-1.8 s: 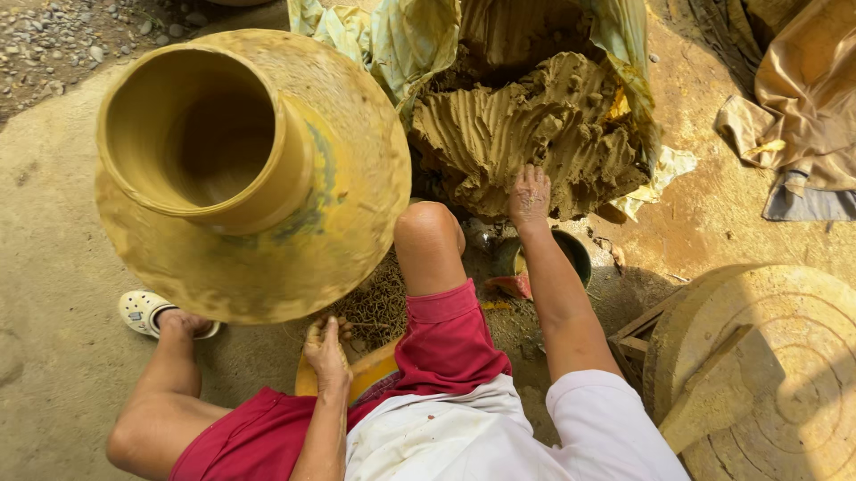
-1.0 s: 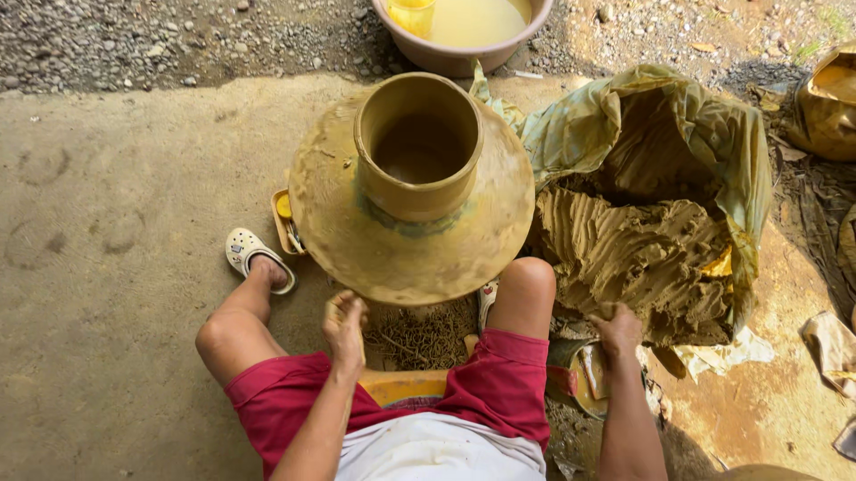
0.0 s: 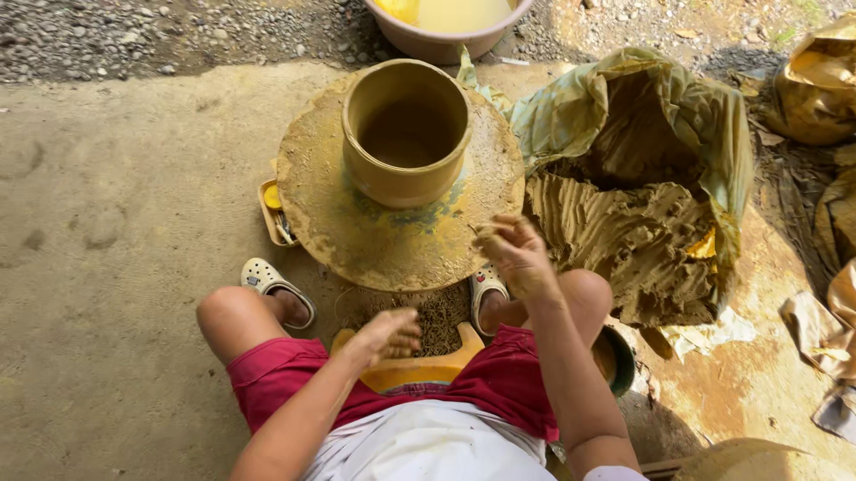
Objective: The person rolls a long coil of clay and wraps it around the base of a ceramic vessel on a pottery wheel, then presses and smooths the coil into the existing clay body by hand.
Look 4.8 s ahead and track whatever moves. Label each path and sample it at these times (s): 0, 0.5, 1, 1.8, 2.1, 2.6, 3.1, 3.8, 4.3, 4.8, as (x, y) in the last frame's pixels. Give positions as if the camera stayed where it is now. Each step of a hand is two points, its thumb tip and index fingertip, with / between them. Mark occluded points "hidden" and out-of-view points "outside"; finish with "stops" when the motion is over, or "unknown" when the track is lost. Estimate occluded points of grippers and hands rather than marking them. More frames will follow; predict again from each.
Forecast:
small lump of clay: (492, 240) (410, 281) (412, 284) (416, 288) (432, 261) (427, 255) (419, 261) (417, 262) (417, 263) (413, 267)
left hand: (411, 310)/(408, 318) (407, 299)/(395, 267) (408, 288)/(410, 272) (392, 287)/(390, 274) (373, 286)/(372, 268) (399, 284)/(389, 262) (412, 282)/(402, 265) (400, 271)/(392, 264) (395, 272)/(390, 269) (401, 276)/(401, 270)
right hand: (491, 237)/(494, 222) (416, 286)/(410, 263) (419, 282)/(416, 272) (424, 286)/(419, 277) (442, 265)/(437, 248) (432, 260)/(427, 239) (426, 261)/(420, 247) (425, 263)/(419, 246) (421, 264)/(414, 246) (420, 266)/(412, 251)

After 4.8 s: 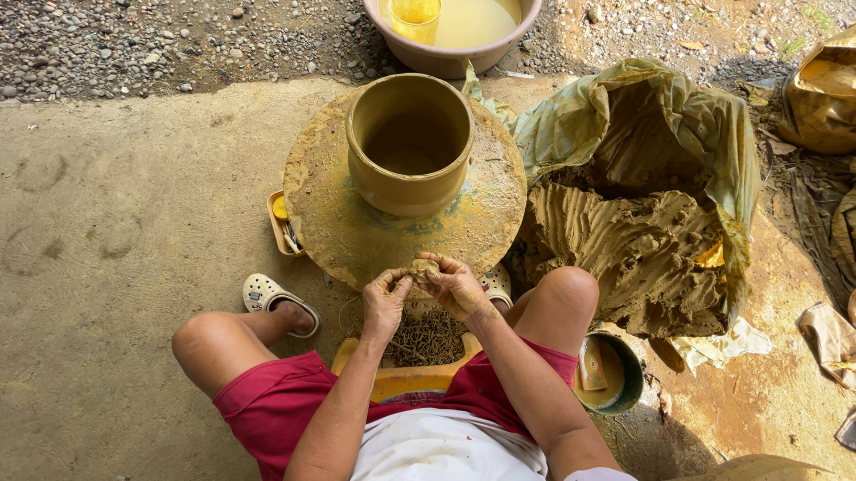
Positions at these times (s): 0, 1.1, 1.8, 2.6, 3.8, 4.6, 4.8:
small lump of clay: (423, 271) (429, 263) (451, 246) (458, 252) (428, 279) (443, 263) (438, 263)
left hand: (411, 279)/(410, 274) (419, 285)/(420, 279) (387, 299)/(379, 275) (249, 131)/(199, 99) (425, 291)/(418, 270) (393, 292)/(392, 286) (378, 288)/(395, 283)
right hand: (430, 270)/(422, 255) (435, 265)/(426, 250) (459, 247)/(451, 229) (464, 249)/(459, 234) (437, 271)/(434, 262) (441, 262)/(438, 258) (440, 256)/(438, 250)

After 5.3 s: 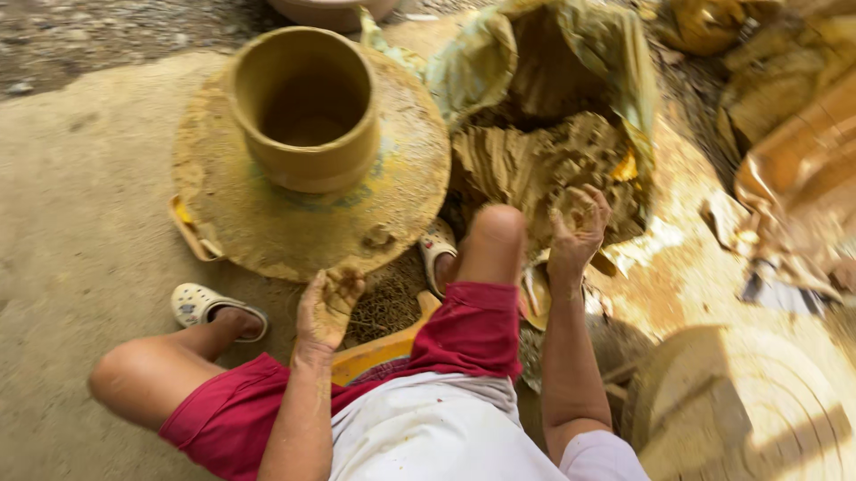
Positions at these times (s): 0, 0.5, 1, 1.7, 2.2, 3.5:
small lump of clay: (379, 237) (379, 237) (379, 237) (379, 237) (379, 237) (395, 282)
left hand: (323, 274)/(334, 273) (307, 271)/(317, 276) (329, 273)/(331, 270) (336, 285)/(342, 274) (310, 284)/(329, 278) (380, 287)/(372, 228)
right hand: (554, 206)/(567, 193) (562, 285)/(589, 274) (544, 284)/(567, 268) (560, 378)/(578, 371) (468, 197)/(467, 201) (426, 291)/(409, 242)

